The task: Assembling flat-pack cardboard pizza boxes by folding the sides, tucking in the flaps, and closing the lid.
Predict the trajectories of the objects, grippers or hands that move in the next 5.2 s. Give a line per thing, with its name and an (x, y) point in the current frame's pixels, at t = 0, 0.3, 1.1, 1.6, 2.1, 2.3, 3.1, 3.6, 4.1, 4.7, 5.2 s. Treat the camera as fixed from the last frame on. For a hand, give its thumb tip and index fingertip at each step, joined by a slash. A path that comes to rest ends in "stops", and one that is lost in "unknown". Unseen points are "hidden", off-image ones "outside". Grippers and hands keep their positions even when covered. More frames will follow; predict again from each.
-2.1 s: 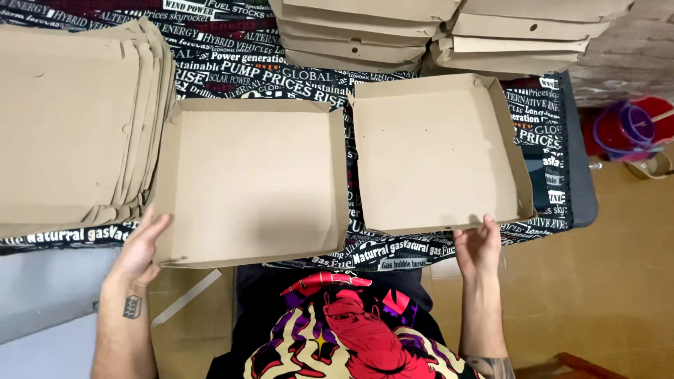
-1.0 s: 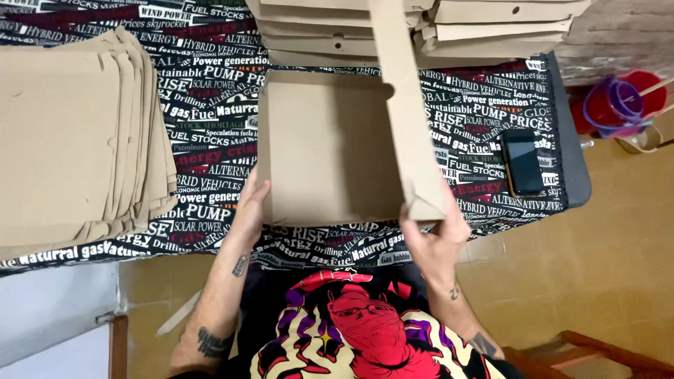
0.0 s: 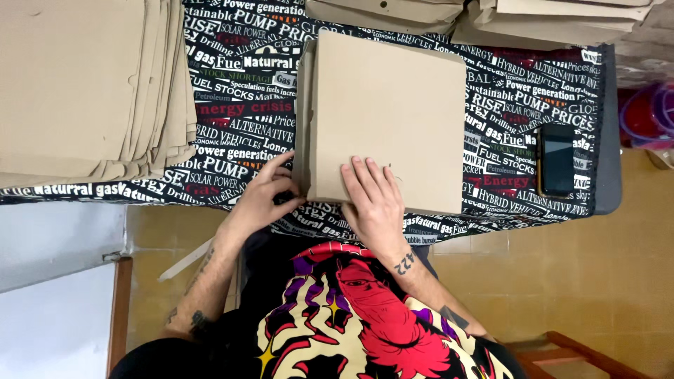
cardboard pizza box lid: (386, 124) (394, 120) (393, 123) (384, 121) (378, 126) (379, 126) (382, 127) (382, 131) (374, 131) (368, 132) (374, 128)
left hand: (299, 202)/(296, 193) (298, 201)/(294, 200) (297, 202)/(295, 199) (315, 206)/(308, 186) (307, 206)/(295, 163) (308, 204)/(296, 165) (332, 30)/(324, 44) (336, 29)/(326, 44) (330, 33)/(326, 44) (316, 27)/(307, 41) (281, 3)/(300, 19)
right hand: (351, 198)/(343, 166) (354, 190)/(351, 158) (350, 191)/(349, 160) (342, 197)/(334, 167) (329, 204)/(325, 177) (325, 204)/(324, 178) (448, 187)/(457, 190) (450, 190)/(456, 188) (447, 197)/(453, 177) (445, 195)/(451, 175) (450, 195)/(465, 174)

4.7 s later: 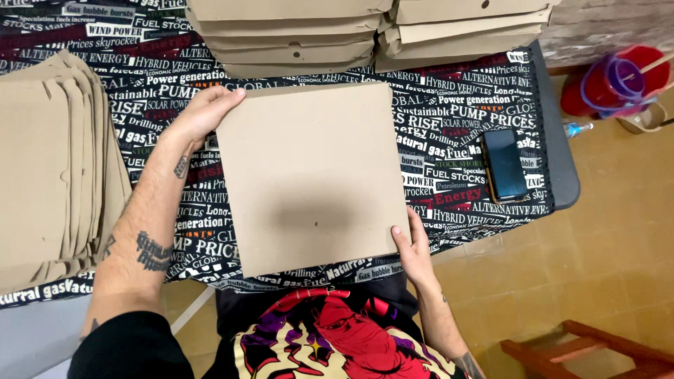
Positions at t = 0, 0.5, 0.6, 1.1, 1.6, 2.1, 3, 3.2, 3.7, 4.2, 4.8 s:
cardboard pizza box lid: (314, 177) (314, 175) (328, 172) (438, 39) outside outside outside stops
flat cardboard pizza box blank: (32, 174) (32, 174) (32, 174) (32, 174) (32, 174) (32, 174) outside outside (144, 180) (343, 177) (355, 148)
left hand: (239, 91)/(235, 103) (188, 85)/(217, 91) (221, 117)/(224, 92) (348, 175)/(346, 101) outside outside (70, 220)/(56, 224) (46, 223)/(48, 225) (160, 283)/(172, 268) (297, 278)/(304, 274) (276, 257)/(273, 243)
right hand: (398, 227)/(402, 205) (403, 227)/(416, 201) (417, 228)/(433, 203) (537, 147)/(554, 123) (448, 164)/(475, 148) (408, 193)/(427, 172) (406, 188)/(417, 176) (405, 189)/(417, 177) (411, 191)/(421, 178) (337, 278)/(331, 270) (361, 242)/(352, 238)

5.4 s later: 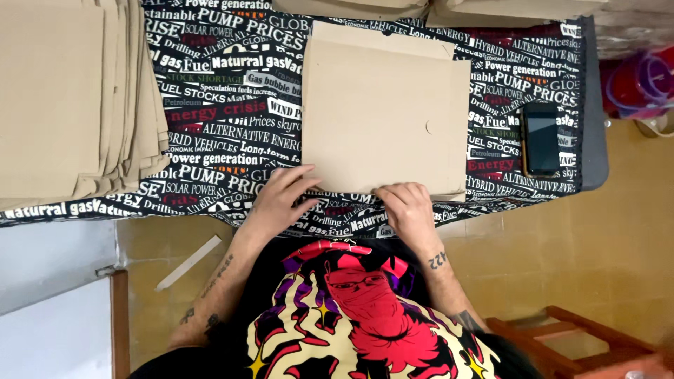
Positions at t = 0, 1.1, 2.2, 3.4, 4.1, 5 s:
flat cardboard pizza box blank: (384, 111) (360, 134) (404, 116) (361, 105) (360, 123) (345, 99)
left hand: (316, 197)/(321, 178) (288, 185)/(291, 155) (333, 197)/(337, 189) (315, 184)/(299, 180) (349, 227)/(364, 215) (265, 169)/(263, 160)
right hand: (384, 197)/(376, 193) (377, 234)/(384, 225) (347, 200)/(348, 188) (427, 169)/(440, 138) (447, 95)/(433, 79) (382, 196)/(374, 188)

